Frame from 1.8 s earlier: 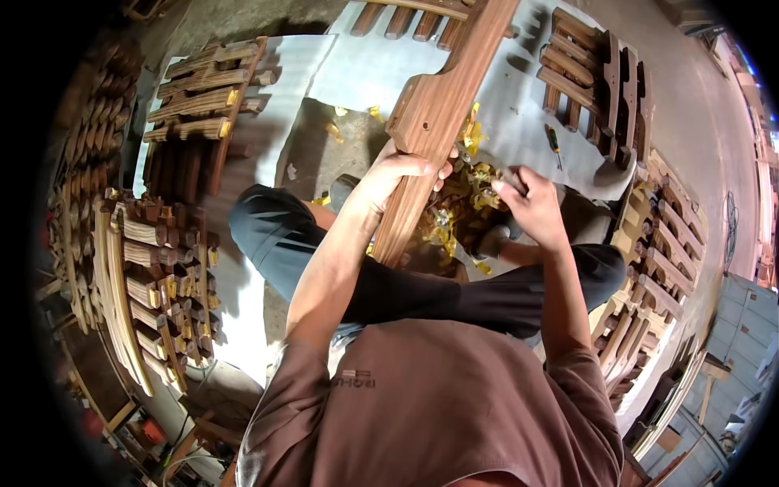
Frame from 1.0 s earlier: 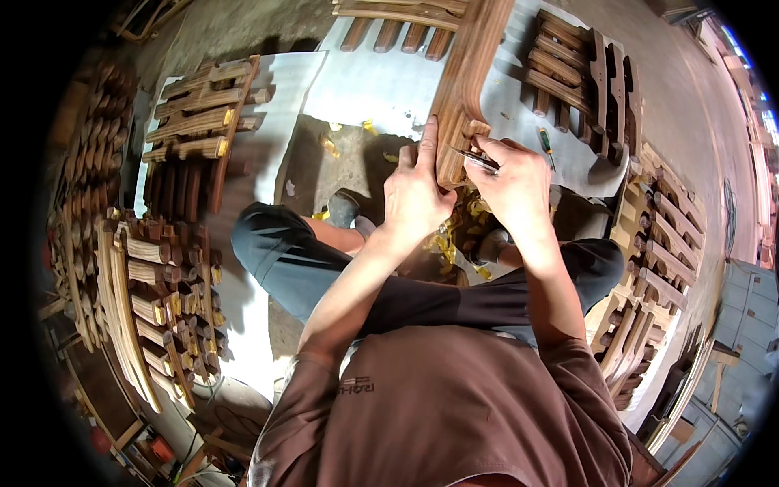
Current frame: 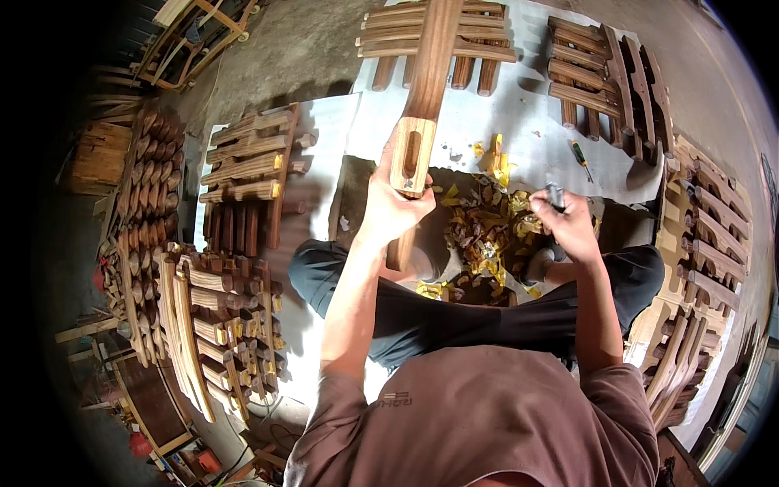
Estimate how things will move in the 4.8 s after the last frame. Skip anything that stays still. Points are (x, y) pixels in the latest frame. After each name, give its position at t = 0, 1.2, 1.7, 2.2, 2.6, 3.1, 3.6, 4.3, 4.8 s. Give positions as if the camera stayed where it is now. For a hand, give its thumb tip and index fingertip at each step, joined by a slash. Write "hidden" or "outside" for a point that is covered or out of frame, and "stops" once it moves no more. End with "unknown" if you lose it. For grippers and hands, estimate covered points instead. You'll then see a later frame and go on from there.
curved wooden furniture part: (414, 146) (476, 186) (481, 191) (464, 159) (426, 109) (406, 67) (406, 85) (391, 174) (371, 178)
metal utility knife: (555, 197) hidden (508, 201) (490, 214) (478, 200) (458, 175) (501, 215) (470, 183) (452, 164)
left hand: (429, 193)/(410, 135) (438, 217)/(473, 163) (434, 216)/(473, 168) (426, 202)/(452, 141) (372, 143)/(405, 103) (378, 125)/(375, 53) (388, 153)/(386, 78) (363, 197)/(372, 153) (351, 195)/(344, 150)
right hand: (535, 202)/(536, 205) (494, 187)/(494, 179) (510, 205)/(508, 198) (493, 202)/(467, 178) (501, 199)/(464, 179) (443, 153)/(433, 117) (495, 213)/(498, 201) (543, 121)/(542, 98) (412, 166)/(432, 134)

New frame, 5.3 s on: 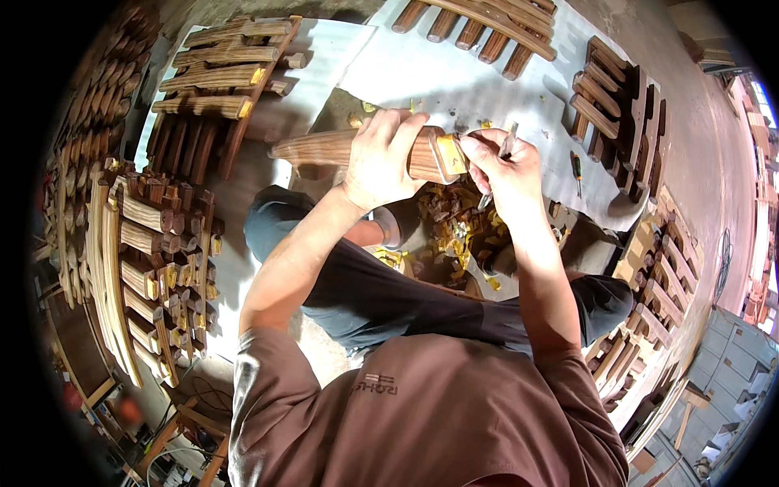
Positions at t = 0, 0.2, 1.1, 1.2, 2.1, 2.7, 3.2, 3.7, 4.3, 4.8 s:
curved wooden furniture part: (341, 149) (339, 155) (353, 154) (352, 155) (361, 158) (357, 161) (354, 164) (353, 153) (352, 146) (294, 102)
metal utility knife: (503, 152) (500, 161) (504, 190) (499, 180) (508, 173) (517, 197) (500, 177) (522, 211) hidden hidden
strip of yellow tape: (449, 155) (451, 174) (466, 171) (465, 171) (482, 182) (476, 189) (470, 178) (481, 198) hidden hidden
left hand: (420, 164)/(426, 116) (420, 172)/(426, 140) (430, 169)/(441, 142) (431, 169)/(442, 144) (436, 191)/(456, 152) (432, 199)/(452, 160) (425, 203)/(449, 163) (430, 175)/(446, 137) (426, 167)/(437, 128) (110, 86)/outside
right hand: (465, 140)/(464, 141) (462, 159)/(463, 160) (472, 183)/(482, 178) (472, 180)/(484, 175) (508, 189)/(504, 176) (510, 193)/(495, 174) (480, 175)/(479, 168) (496, 209)/(490, 210) (511, 221)/(514, 220) (491, 203)/(507, 176)

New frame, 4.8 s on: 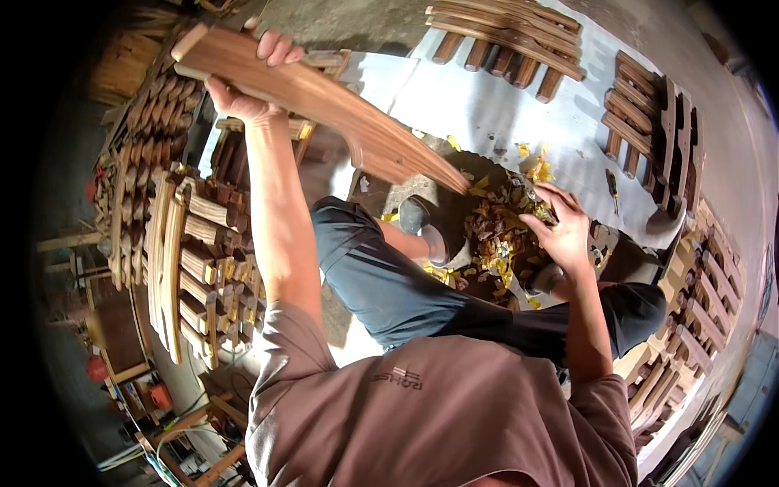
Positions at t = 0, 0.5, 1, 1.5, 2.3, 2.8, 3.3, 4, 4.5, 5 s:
curved wooden furniture part: (353, 122) (454, 161) (612, 110) (676, 134) (663, 395) (666, 391) (630, 433) (634, 414) (628, 411) (611, 399)
metal utility knife: hidden (539, 247) (623, 215) hidden hidden hidden hidden (621, 429) (619, 429) (593, 417)
left hand: (200, 93)/(250, 32) (318, 50)/(372, 23) (486, 139)/(488, 131) (442, 133)/(442, 125) (484, 146)/(492, 132) (539, 136)/(549, 121) (654, 373)/(668, 379) (674, 407)/(667, 417) (623, 342)/(626, 344) (634, 338)/(634, 343)
right hand: (525, 215)/(539, 190) (526, 259)/(543, 239) (607, 215)/(615, 221) (654, 196)/(657, 206) (625, 392)/(614, 399) (635, 384)/(625, 390) (604, 413)/(591, 416) (619, 435)/(625, 433) (613, 435)/(624, 433) (586, 419)/(602, 423)

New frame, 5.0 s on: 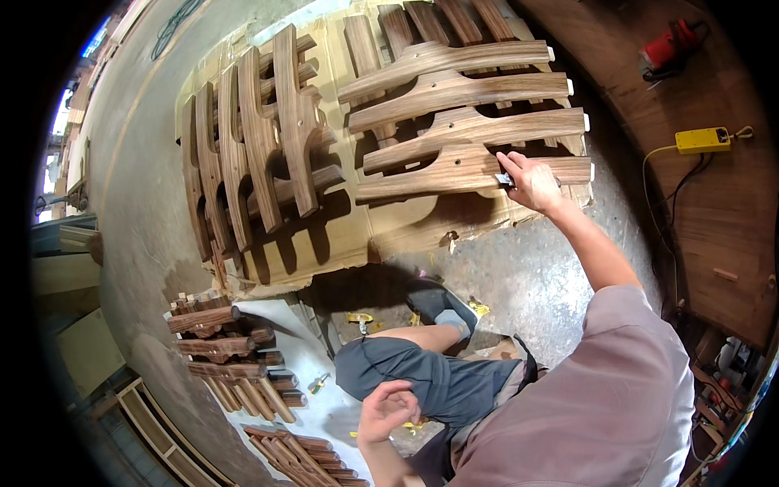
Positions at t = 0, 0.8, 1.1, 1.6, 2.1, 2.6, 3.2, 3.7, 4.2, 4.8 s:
curved wooden furniture part: (465, 174) (456, 133) (453, 108) (447, 91) hidden hidden hidden hidden hidden hidden
metal utility knife: (505, 180) (490, 134) (488, 105) (482, 90) (407, 254) (327, 434) (366, 468) hidden hidden outside
left hand: (409, 413)/(408, 383) (407, 423)/(410, 388) (400, 421)/(408, 385) (402, 420)/(412, 383) (368, 481)/(357, 479) outside outside outside outside outside
right hand: (514, 187)/(501, 153) (502, 137)/(478, 116) (502, 111)/(475, 90) (494, 94)/(471, 74) (398, 207)/(401, 203) (336, 437)/(339, 434) (376, 467)/(377, 463) (381, 418)/(384, 413) (385, 431)/(388, 424) outside

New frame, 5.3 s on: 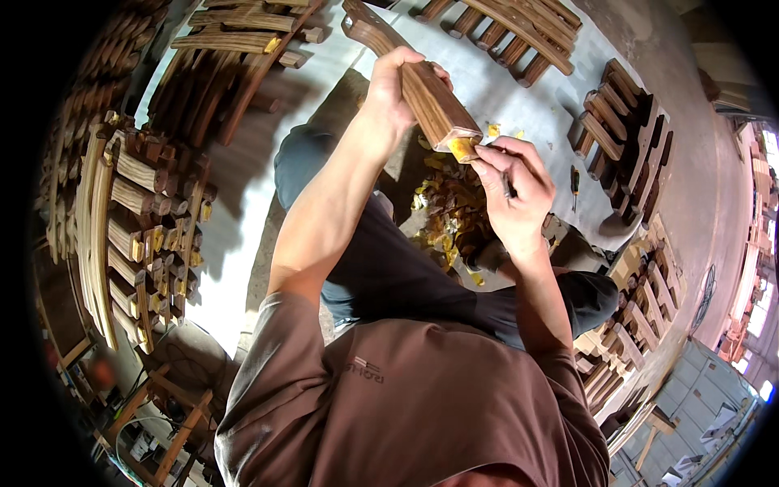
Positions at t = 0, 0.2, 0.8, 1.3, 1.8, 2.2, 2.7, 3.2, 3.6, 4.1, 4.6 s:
curved wooden furniture part: (375, 30) (381, 22) (412, 30) (394, 22) (395, 29) (323, 16) (329, 16) outside outside (429, 37) (443, 47)
metal utility knife: (506, 183) (512, 188) (516, 185) (519, 183) (495, 168) (518, 199) (557, 213) (528, 219) (512, 222) (508, 215) hidden
strip of yellow tape: (461, 149) (456, 167) (440, 193) (443, 180) (438, 187) (464, 156) (481, 173) (481, 191) hidden hidden hidden
white paper wad: hidden hidden hidden hidden hidden hidden hidden hidden (379, 1) (434, 38) (449, 45)
left hand: (421, 51)/(436, 61) (418, 53)/(436, 58) (438, 71)/(455, 68) (415, 58)/(442, 52) (401, 53)/(431, 43) (382, 36)/(385, 25) (371, 39)/(392, 28) (387, 39)/(367, 31) (435, 59)/(413, 42) (451, 82)/(424, 59) (456, 89)/(428, 63)
right hand: (478, 161)/(486, 148) (476, 173)/(473, 151) (471, 196)/(461, 182) (485, 175)/(492, 173) (465, 177)/(467, 182) (479, 193)/(482, 193) (534, 200)/(533, 205) (505, 239)/(506, 230) (494, 243)/(500, 233) (488, 228)/(495, 226) (477, 223)/(490, 212)

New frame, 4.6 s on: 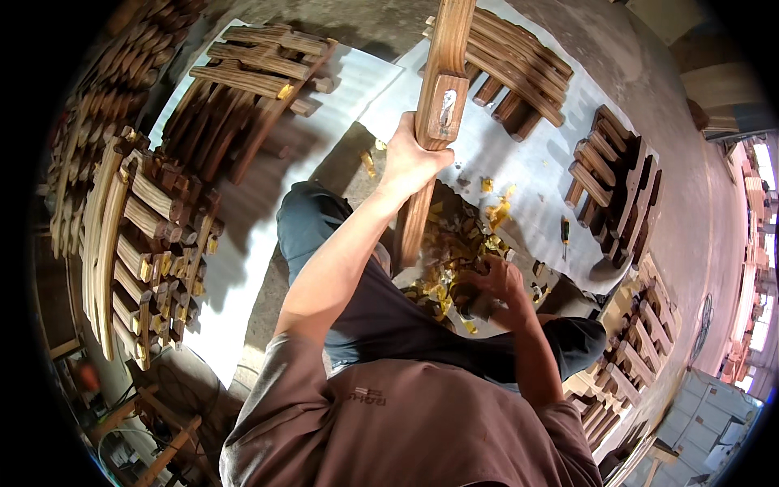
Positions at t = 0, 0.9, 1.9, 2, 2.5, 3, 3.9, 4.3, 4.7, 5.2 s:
curved wooden furniture part: (442, 112) (449, 115) (470, 138) (477, 143) (481, 136) (449, 111) (484, 131) (496, 182) (508, 172) (471, 101)
metal utility knife: hidden hidden (531, 186) (512, 171) (496, 150) (513, 242) (522, 256) (551, 217) (555, 208) (541, 229)
white paper wad: (448, 107) (455, 110) (479, 135) (488, 143) (477, 185) (466, 227) hidden hidden hidden hidden
left hand: (452, 150)/(428, 124) (455, 161)/(433, 132) (469, 180)/(447, 149) (473, 184)/(452, 153) (470, 183)/(448, 149) (465, 163)/(468, 137) (479, 166)/(475, 156) (469, 198)/(471, 170) (456, 173)/(472, 144) (441, 91)/(457, 81)
right hand: (470, 275)/(483, 263) (503, 221)/(498, 229) (507, 175)/(514, 161) (501, 163)/(506, 143) (506, 150)/(507, 145) (506, 243)/(518, 248) (514, 250)/(522, 238) (554, 229)/(571, 191) (558, 216)/(571, 195) (545, 230)/(551, 215)

